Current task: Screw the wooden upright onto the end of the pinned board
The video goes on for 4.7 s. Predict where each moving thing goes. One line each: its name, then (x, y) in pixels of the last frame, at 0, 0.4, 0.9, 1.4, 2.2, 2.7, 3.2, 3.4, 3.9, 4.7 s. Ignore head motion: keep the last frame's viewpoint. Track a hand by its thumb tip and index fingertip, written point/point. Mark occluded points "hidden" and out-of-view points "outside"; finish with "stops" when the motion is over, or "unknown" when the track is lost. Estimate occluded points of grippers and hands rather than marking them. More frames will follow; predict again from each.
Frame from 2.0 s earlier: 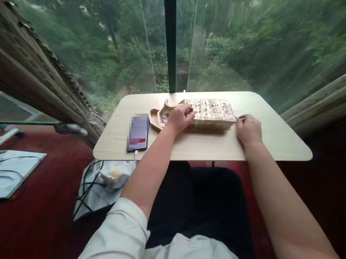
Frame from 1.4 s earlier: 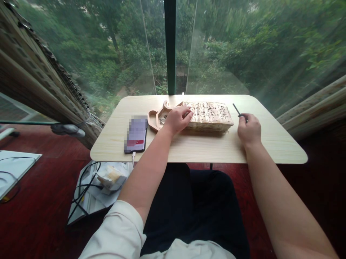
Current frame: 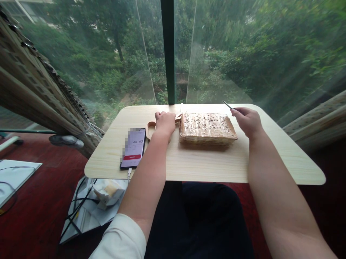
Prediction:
black-handled screwdriver: (231, 109) (230, 110) (229, 111) (232, 103) (225, 106) (223, 108) (222, 108) (222, 108) (222, 109) (215, 112)
angled wooden upright with holes: (178, 116) (178, 115) (180, 111) (192, 112) (193, 121) stops
left hand: (170, 121)/(174, 123) (178, 117)/(175, 120) (177, 112)/(178, 109) (181, 115)/(187, 116) (183, 119)/(187, 118) (189, 118)/(191, 116) (188, 117)/(187, 115) (187, 119)/(189, 116) (180, 117)/(181, 117) (166, 133)/(170, 132)
right hand: (231, 111)/(229, 112) (229, 111)/(228, 113) (229, 112)/(228, 113) (232, 104)/(229, 108) (225, 106)/(222, 111) (224, 108)/(221, 112) (223, 109)/(221, 113) (223, 109)/(220, 113) (222, 108)/(221, 113) (215, 114)/(212, 113)

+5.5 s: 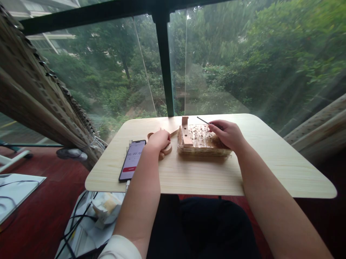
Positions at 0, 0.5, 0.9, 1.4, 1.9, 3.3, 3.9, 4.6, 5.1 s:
black-handled screwdriver: (209, 124) (209, 124) (212, 121) (197, 113) (190, 119) (190, 122) (189, 123) (187, 124) (190, 106)
small metal screw: hidden (168, 121) (177, 107) (182, 121) (184, 123) (184, 131) hidden hidden hidden
left hand: (168, 143)/(169, 144) (173, 122)/(173, 125) (180, 101)/(175, 104) (186, 118)/(182, 120) (187, 120)/(185, 122) (182, 132)/(178, 134) (184, 133)/(180, 132) (184, 133)/(186, 125) (185, 133)/(186, 128)
right hand: (209, 125)/(207, 125) (209, 125)/(208, 125) (212, 122)/(210, 125) (190, 118)/(192, 118) (185, 122)/(184, 123) (185, 124)/(189, 129) (184, 125)/(188, 130) (183, 127)/(185, 128) (192, 112)/(185, 106)

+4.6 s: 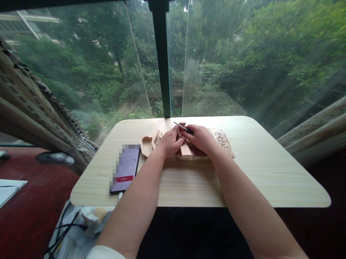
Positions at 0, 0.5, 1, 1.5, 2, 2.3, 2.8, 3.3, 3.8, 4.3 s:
black-handled screwdriver: (186, 129) (191, 113) (191, 119) (190, 115) (187, 117) (190, 115) (188, 118) (190, 118) (185, 120) (188, 119)
left hand: (182, 138)/(184, 129) (183, 138)/(184, 133) (183, 139)/(185, 133) (183, 138)/(183, 136) stops
right hand: (182, 132)/(183, 133) (193, 120)/(186, 112) (192, 123)/(188, 120) (186, 107)/(187, 108) (182, 109)/(184, 111) (184, 106)/(186, 107) (180, 110)/(184, 111) (183, 112)/(189, 113) (179, 113)/(181, 112) (185, 110)/(187, 113)

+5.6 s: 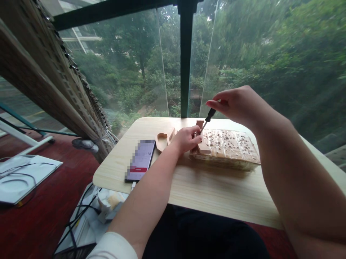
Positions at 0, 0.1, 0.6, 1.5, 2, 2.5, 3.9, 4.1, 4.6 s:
right hand: (207, 103)/(209, 107) (210, 104)/(209, 108) (212, 105)/(206, 104) (209, 104)/(204, 106) (208, 104)/(199, 104) (207, 106)/(201, 105) (204, 106)/(199, 103) (205, 104)/(212, 110) (206, 107)/(214, 114)

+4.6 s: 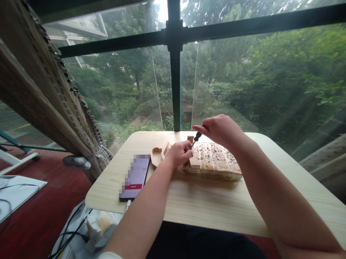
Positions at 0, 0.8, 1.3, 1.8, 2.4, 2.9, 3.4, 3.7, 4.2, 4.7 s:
black-handled screwdriver: (197, 136) (194, 134) (198, 134) (194, 134) (193, 135) (193, 134) (194, 136) (194, 135) (202, 127) (199, 132)
left hand: (191, 151)/(190, 151) (192, 151)/(190, 151) (192, 151)/(190, 150) (192, 151)/(191, 150) (191, 150)/(191, 150) (191, 151)/(191, 149) (191, 151)/(192, 150) (182, 141)/(188, 144) (194, 143)/(191, 139) (197, 151)/(193, 149)
right hand: (195, 125)/(202, 130) (193, 127)/(188, 121) (196, 127)/(191, 123) (191, 125)/(188, 121) (189, 126)/(187, 124) (190, 126)/(188, 120) (190, 129)/(194, 129) (191, 127)/(191, 127) (203, 116)/(195, 114) (198, 120)/(190, 118)

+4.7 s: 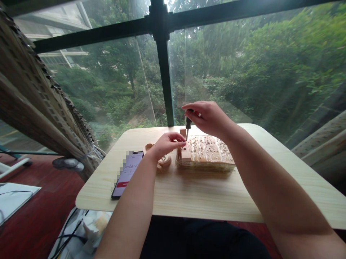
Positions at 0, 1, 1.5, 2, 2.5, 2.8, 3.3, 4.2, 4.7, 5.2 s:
black-handled screwdriver: (189, 123) (187, 126) (187, 127) (186, 130) (186, 129) (192, 130) (189, 132) (187, 132) (191, 131) (190, 130)
small metal screw: (186, 142) (186, 146) (186, 147) stops
left hand: (188, 143)/(185, 142) (189, 149)/(185, 147) (188, 150)/(184, 149) (182, 155)/(187, 147) (186, 149)/(186, 149) stops
right hand: (187, 111)/(180, 110) (185, 115)/(179, 116) (185, 115)/(180, 118) (184, 118)/(181, 123) (181, 121)/(182, 122) (185, 119)/(188, 122) (183, 122)/(194, 124) (186, 125)/(182, 123) (190, 120)/(187, 119) (189, 120)/(185, 122)

